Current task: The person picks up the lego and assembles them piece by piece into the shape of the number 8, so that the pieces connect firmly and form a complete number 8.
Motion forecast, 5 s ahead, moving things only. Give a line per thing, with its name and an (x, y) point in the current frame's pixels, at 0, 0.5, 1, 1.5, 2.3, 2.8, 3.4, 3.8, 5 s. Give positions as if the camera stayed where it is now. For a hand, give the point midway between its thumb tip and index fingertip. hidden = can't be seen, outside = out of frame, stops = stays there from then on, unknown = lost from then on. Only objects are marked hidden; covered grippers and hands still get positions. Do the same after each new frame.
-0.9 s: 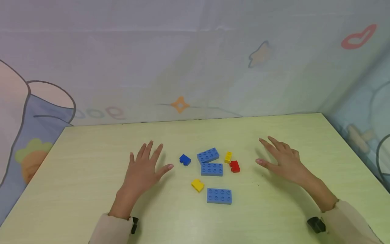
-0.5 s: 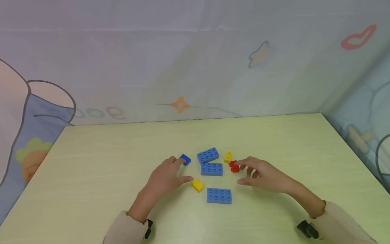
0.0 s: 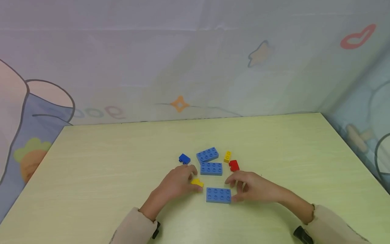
small yellow brick: (197, 183) (197, 183) (197, 183) (196, 183) (207, 187) (208, 191) stops
left hand: (198, 179) (198, 181) (199, 181) (197, 181) (207, 183) (208, 187) stops

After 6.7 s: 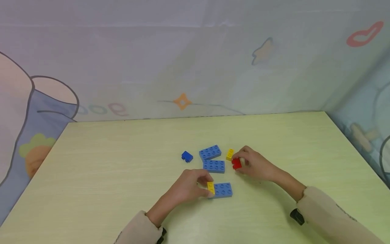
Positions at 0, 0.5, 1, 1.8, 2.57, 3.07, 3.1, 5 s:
small red brick: (236, 163) (238, 164) (239, 166) (236, 175) (229, 187) stops
right hand: (231, 163) (231, 164) (231, 167) (231, 172) (225, 184) stops

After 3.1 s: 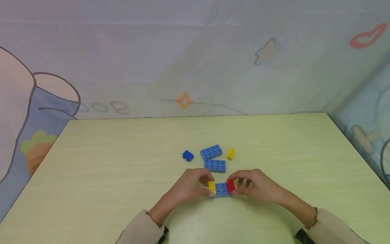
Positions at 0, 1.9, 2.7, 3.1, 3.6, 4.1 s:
right hand: (226, 184) (227, 183) (226, 167) (224, 165) (220, 164) (219, 164)

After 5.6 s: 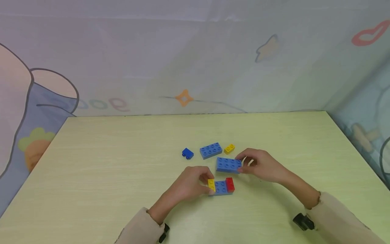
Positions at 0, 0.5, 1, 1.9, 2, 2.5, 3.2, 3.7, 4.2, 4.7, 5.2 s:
small yellow brick: (211, 184) (212, 185) (211, 186) (213, 191) stops
light blue 2x4 brick: (229, 165) (227, 178) (224, 182) stops
right hand: (233, 163) (232, 174) (228, 178) (227, 178) (227, 178) (227, 178) (227, 178) (227, 178) (228, 177) (232, 167) (233, 156)

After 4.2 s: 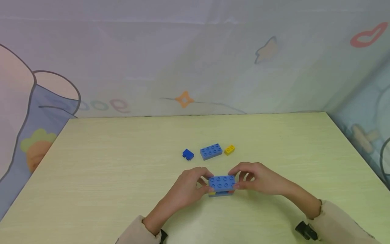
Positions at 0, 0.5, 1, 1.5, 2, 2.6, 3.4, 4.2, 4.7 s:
small yellow brick: (229, 150) (229, 150) (229, 150) (229, 150) (230, 149) (230, 148) (232, 152) (234, 161) (234, 173)
right hand: (228, 177) (232, 168) (233, 157) (230, 150) (227, 148) (226, 147) (228, 151) (230, 160) (230, 171)

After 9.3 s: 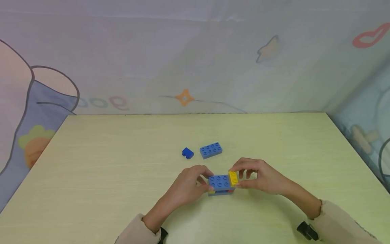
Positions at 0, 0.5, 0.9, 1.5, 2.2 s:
small dark blue brick: (188, 153) (188, 153) (188, 153) (188, 153) (191, 162)
left hand: (211, 179) (210, 177) (196, 161) (183, 150) (188, 158)

